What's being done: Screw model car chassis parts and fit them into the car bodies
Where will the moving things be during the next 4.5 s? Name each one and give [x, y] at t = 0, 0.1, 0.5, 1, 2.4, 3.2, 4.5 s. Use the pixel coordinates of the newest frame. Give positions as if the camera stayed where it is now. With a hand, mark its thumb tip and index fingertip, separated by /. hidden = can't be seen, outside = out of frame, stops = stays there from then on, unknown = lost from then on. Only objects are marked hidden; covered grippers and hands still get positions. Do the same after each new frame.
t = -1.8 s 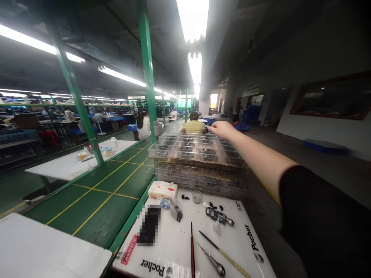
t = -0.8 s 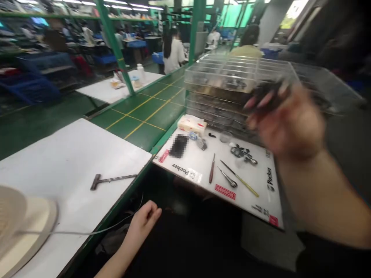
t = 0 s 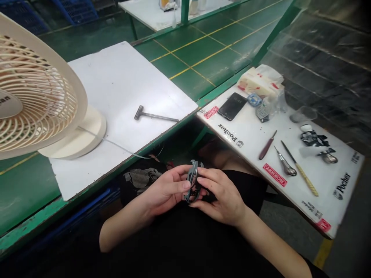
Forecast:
grey-blue model car body: [194, 182] [194, 179] [204, 168] [203, 166] [186, 162] [186, 163] [187, 174]
red-handled scraper tool: [267, 145] [267, 145] [267, 145] [267, 145] [240, 162] [208, 172] [203, 183]
left hand: [194, 183]/[200, 172] [193, 179]/[200, 172] [197, 166]/[199, 158] [199, 168]/[205, 162] [181, 160]/[187, 154] [183, 166]/[185, 159] [185, 178]/[187, 171]
right hand: [194, 204]/[196, 180] [202, 196]/[202, 171] [213, 177]/[213, 175] [205, 190]/[200, 179] [245, 164]/[239, 150] [215, 181]/[207, 171] [212, 186]/[202, 180]

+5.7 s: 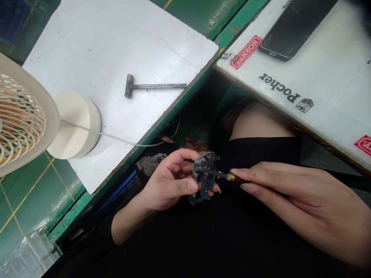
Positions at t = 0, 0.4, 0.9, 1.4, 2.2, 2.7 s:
grey-blue model car body: [204, 178] [206, 174] [206, 169] [205, 176] [204, 171] [204, 171]
left hand: [201, 185]/[205, 163] [205, 184]/[212, 155] [206, 182]/[208, 150] [202, 180]/[210, 152] [203, 185]/[207, 151] [205, 185]/[207, 152]
right hand: [246, 184]/[222, 173] [252, 187]/[235, 178] [247, 187]/[233, 177] [244, 185]/[230, 178] stops

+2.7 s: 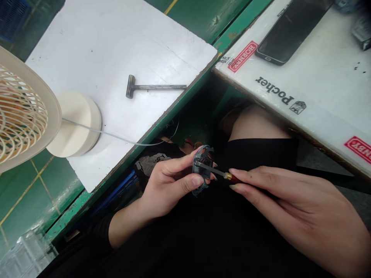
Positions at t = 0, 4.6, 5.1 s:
grey-blue model car body: [203, 168] [194, 170] [194, 170]
left hand: [203, 181]/[205, 150] [206, 187]/[196, 147] [207, 187]/[197, 148]

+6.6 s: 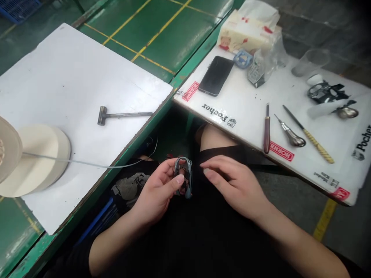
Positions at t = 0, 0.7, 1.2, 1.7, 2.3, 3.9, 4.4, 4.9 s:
grey-blue model car body: [184, 177] [189, 190] [187, 188] [190, 189] [189, 191] hidden hidden [191, 166]
left hand: [185, 176]/[186, 162] [193, 194]/[190, 175] [190, 183]/[189, 172] [193, 187]/[191, 174] [192, 188]/[190, 174] unknown
right hand: [208, 166]/[204, 167] [196, 175]/[201, 191] [198, 171]/[198, 185] [192, 189]/[193, 199] [199, 192]/[194, 195] unknown

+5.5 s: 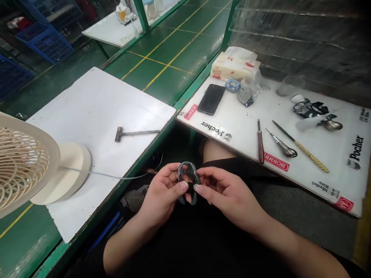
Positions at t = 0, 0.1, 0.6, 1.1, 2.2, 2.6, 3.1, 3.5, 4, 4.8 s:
grey-blue model car body: [187, 183] [188, 183] [189, 184] [191, 187] [194, 194] [195, 197] [196, 197] [195, 193] [195, 193] [198, 192]
left hand: [191, 182]/[187, 168] [191, 182]/[188, 168] [192, 180]/[190, 169] [193, 182]/[192, 171] [198, 197]/[197, 181] [198, 201]/[198, 183] [198, 199]/[198, 183] [198, 194]/[199, 180] [200, 196]/[199, 180] [200, 204]/[190, 193]
right hand: [194, 187]/[192, 176] [194, 187]/[192, 175] [195, 187]/[193, 175] [195, 186]/[194, 175] [200, 185]/[202, 195] [201, 188]/[204, 199] [200, 186]/[203, 201] [199, 193]/[197, 185] [201, 187]/[202, 186] [203, 195]/[202, 195]

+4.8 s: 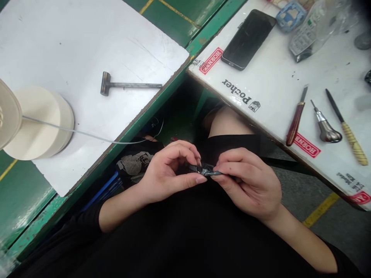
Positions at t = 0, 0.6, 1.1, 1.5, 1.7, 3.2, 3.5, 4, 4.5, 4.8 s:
grey-blue model car body: [206, 170] [205, 164] [205, 167] [204, 167] [209, 163] [209, 156] [202, 162] [208, 161] stops
left hand: [206, 183]/[196, 169] [201, 158]/[197, 158] [200, 156]/[198, 154] [201, 161]/[198, 155] [205, 173]/[202, 156] [201, 173]/[202, 149] [198, 154]/[198, 148] [202, 166]/[202, 154] [198, 155]/[196, 149] [200, 157]/[197, 150]
right hand: [213, 174]/[213, 175] [215, 153]/[217, 160] [216, 148]/[218, 159] [215, 150]/[217, 159] [218, 149]/[218, 158] [225, 147]/[225, 157] [215, 156]/[219, 168] [221, 152]/[221, 162] [218, 156]/[220, 167] [221, 154]/[222, 165]

